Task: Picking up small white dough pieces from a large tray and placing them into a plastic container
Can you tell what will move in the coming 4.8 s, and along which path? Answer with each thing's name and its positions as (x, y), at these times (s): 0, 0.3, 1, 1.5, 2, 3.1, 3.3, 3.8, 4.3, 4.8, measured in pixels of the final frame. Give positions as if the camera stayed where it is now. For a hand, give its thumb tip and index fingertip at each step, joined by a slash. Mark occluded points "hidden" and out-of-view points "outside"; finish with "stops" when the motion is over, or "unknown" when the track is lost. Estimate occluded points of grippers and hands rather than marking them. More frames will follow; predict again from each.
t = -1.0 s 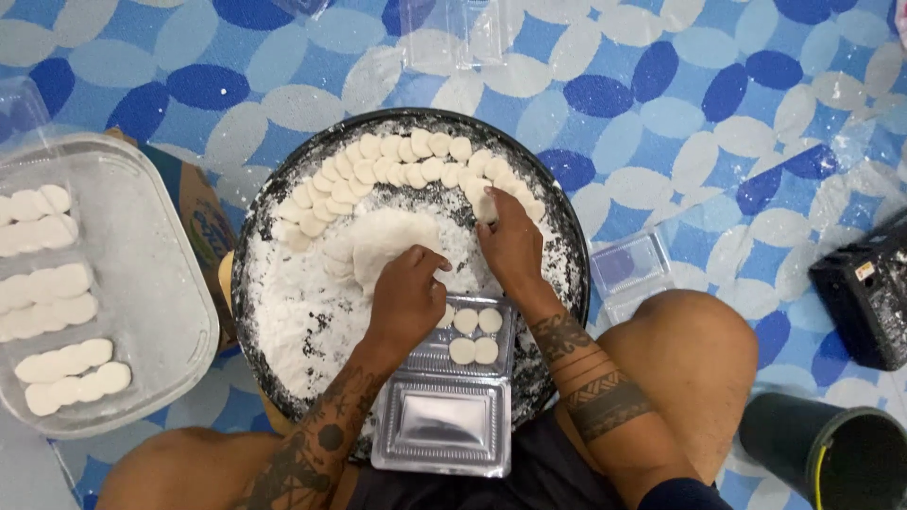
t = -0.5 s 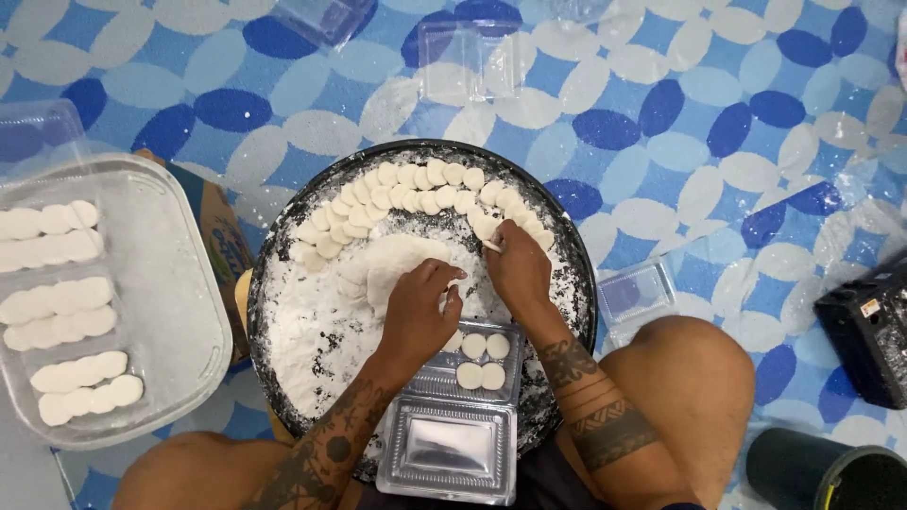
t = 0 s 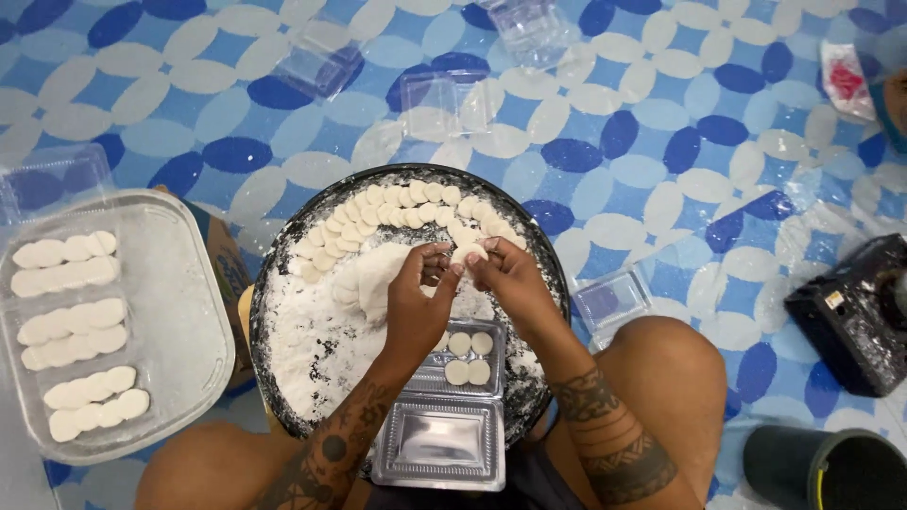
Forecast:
small white dough disc: (469, 255) (479, 282) (494, 317) (463, 302) (457, 298) (448, 297) (447, 295) (461, 308) (459, 302) (476, 303)
left hand: (456, 271)/(446, 248) (466, 283)/(470, 272) (486, 326)/(482, 315) (455, 319)/(446, 286) (448, 301)/(445, 284) (452, 303)/(448, 290) (452, 299)/(445, 291) (466, 314)/(462, 307) (452, 307)/(455, 290) (479, 311)/(465, 289)
right hand: (470, 260)/(472, 253) (478, 287)/(476, 277) (493, 324)/(485, 298) (481, 295)/(471, 280) (472, 292)/(461, 275) (460, 292)/(453, 286) (458, 289)/(450, 284) (465, 301)/(453, 286) (462, 305)/(458, 288) (479, 307)/(471, 296)

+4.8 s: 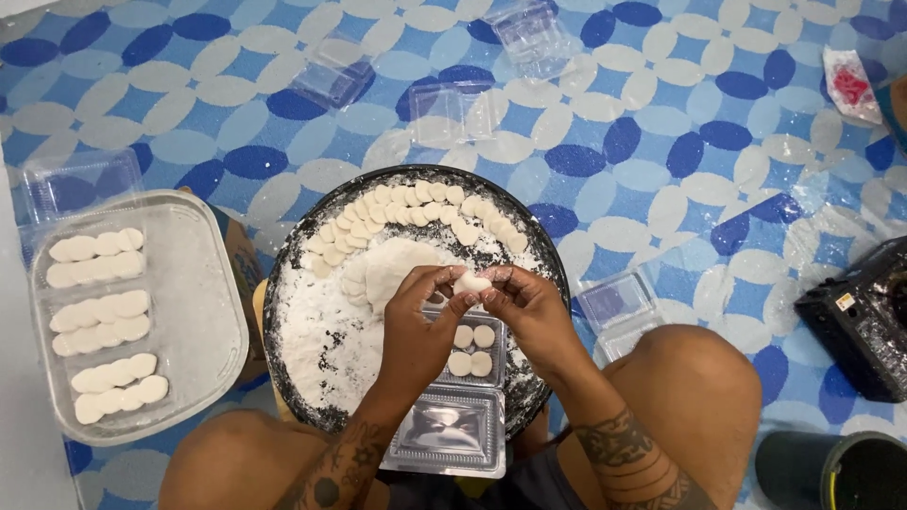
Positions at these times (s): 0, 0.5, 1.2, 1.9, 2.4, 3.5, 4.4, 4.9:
small white dough disc: (472, 285) (470, 284) (476, 284) (480, 278) (481, 284) (472, 280) (477, 282) (486, 268)
left hand: (474, 291)/(462, 272) (470, 288)/(467, 280) (475, 295)/(475, 275) (476, 291)/(468, 265) (469, 296)/(472, 278) (464, 287)/(460, 279) (464, 286)/(471, 280) (483, 298)/(472, 255)
right hand: (474, 289)/(468, 279) (480, 286)/(476, 274) (477, 279)/(469, 278) (485, 274)/(478, 262) (484, 288)/(481, 264) (477, 286)/(479, 269) (480, 292)/(484, 268) (488, 279)/(484, 258)

